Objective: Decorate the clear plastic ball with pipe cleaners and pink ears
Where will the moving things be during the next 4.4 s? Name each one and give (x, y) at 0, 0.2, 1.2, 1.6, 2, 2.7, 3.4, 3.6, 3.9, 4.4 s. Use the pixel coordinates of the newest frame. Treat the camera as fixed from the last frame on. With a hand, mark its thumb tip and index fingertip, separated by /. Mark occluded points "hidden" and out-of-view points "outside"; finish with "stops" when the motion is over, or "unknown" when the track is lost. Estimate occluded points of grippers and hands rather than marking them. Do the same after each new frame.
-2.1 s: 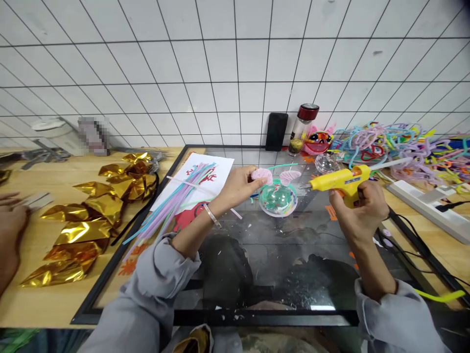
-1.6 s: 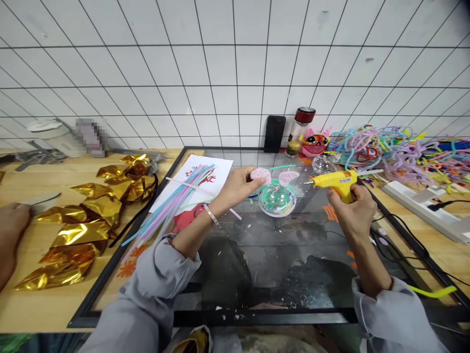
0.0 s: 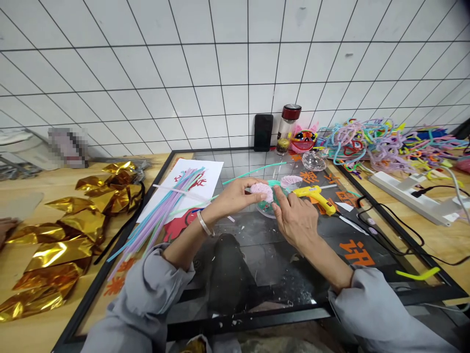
yellow hot glue gun: (314, 195) (314, 195) (314, 195) (314, 195) (314, 195) (309, 190) (322, 185) (349, 164) (309, 162) (300, 166)
pink pipe cleaner ear: (261, 191) (260, 182) (260, 180) (259, 179) (259, 179) stops
left hand: (268, 197)/(268, 193) (265, 187)/(262, 189) (266, 186)/(262, 191) (266, 185)/(258, 192) (266, 185)/(262, 188) (264, 185)/(262, 187) (264, 186)/(263, 185) (265, 186)/(262, 188) stops
right hand: (273, 203)/(275, 187) (272, 203)/(274, 188) (271, 203)/(274, 188) (271, 202)/(274, 188) (270, 202)/(274, 188) (302, 193)/(297, 190) (321, 192)/(328, 197) (337, 180)/(336, 176) (312, 174)/(317, 160) (310, 177)/(308, 163)

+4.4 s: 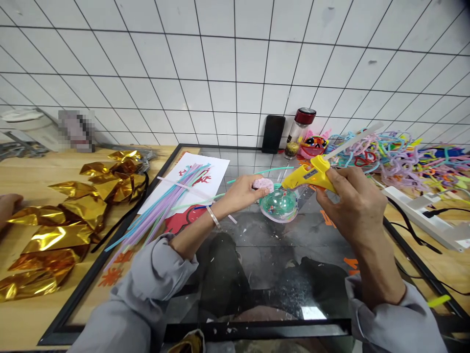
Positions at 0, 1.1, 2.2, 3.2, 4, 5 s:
yellow hot glue gun: (311, 174) (310, 175) (309, 175) (354, 164) (313, 196) (324, 199)
right hand: (321, 186)/(320, 172) (325, 185)/(322, 174) (322, 185)/(319, 174) (345, 179)/(353, 177) (301, 197)/(305, 191) unknown

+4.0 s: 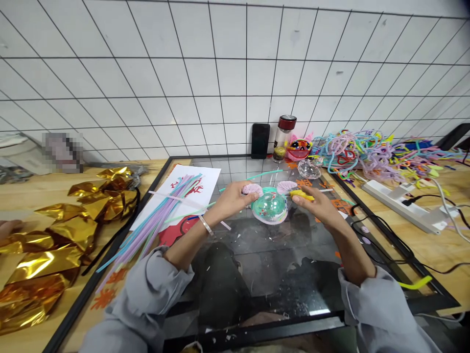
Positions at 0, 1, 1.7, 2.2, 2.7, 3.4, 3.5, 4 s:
pink pipe cleaner ear: (286, 186) hidden (274, 184) stops
left hand: (261, 195)/(258, 197) (256, 193)/(251, 199) (257, 193)/(252, 197) (257, 192)/(249, 199) stops

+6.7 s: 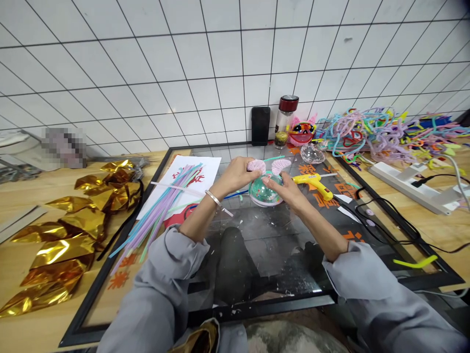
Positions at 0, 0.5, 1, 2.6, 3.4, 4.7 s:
left hand: (262, 173)/(255, 176) (263, 174)/(253, 177) (262, 173)/(255, 177) (263, 174)/(256, 179) (266, 176)/(259, 179) (266, 174)/(265, 172)

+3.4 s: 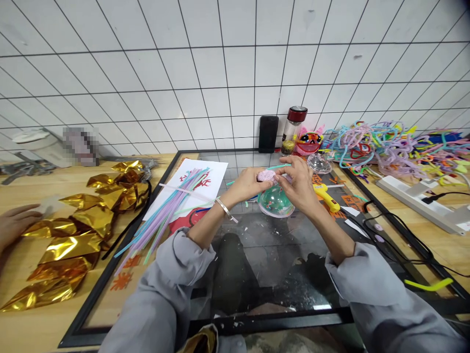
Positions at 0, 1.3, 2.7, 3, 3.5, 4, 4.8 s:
right hand: (275, 175)/(274, 178) (277, 179)/(274, 181) (283, 188)/(287, 191) (282, 188)/(285, 191) (282, 190)/(285, 193) (284, 192)/(287, 189) (288, 190)/(289, 188)

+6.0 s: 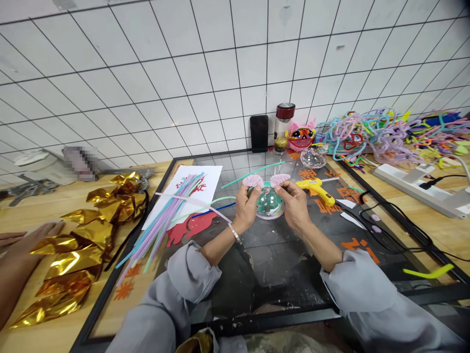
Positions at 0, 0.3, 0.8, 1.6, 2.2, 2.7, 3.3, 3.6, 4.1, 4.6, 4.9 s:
left hand: (260, 185)/(259, 185) (261, 186)/(260, 184) (261, 185)/(260, 184) (262, 184)/(262, 180) (261, 184)/(261, 180) (271, 198)/(250, 179) (268, 198)/(257, 187) (270, 199)/(264, 187) (273, 201)/(264, 188) stops
right hand: (275, 187)/(279, 189) (276, 187)/(280, 188) (278, 191)/(282, 184) (267, 180)/(264, 182) (265, 181)/(264, 185) (266, 181)/(265, 185) (266, 180)/(265, 186) (266, 180)/(265, 186) (265, 179)/(264, 185) (271, 178)/(265, 181) (281, 176)/(274, 166)

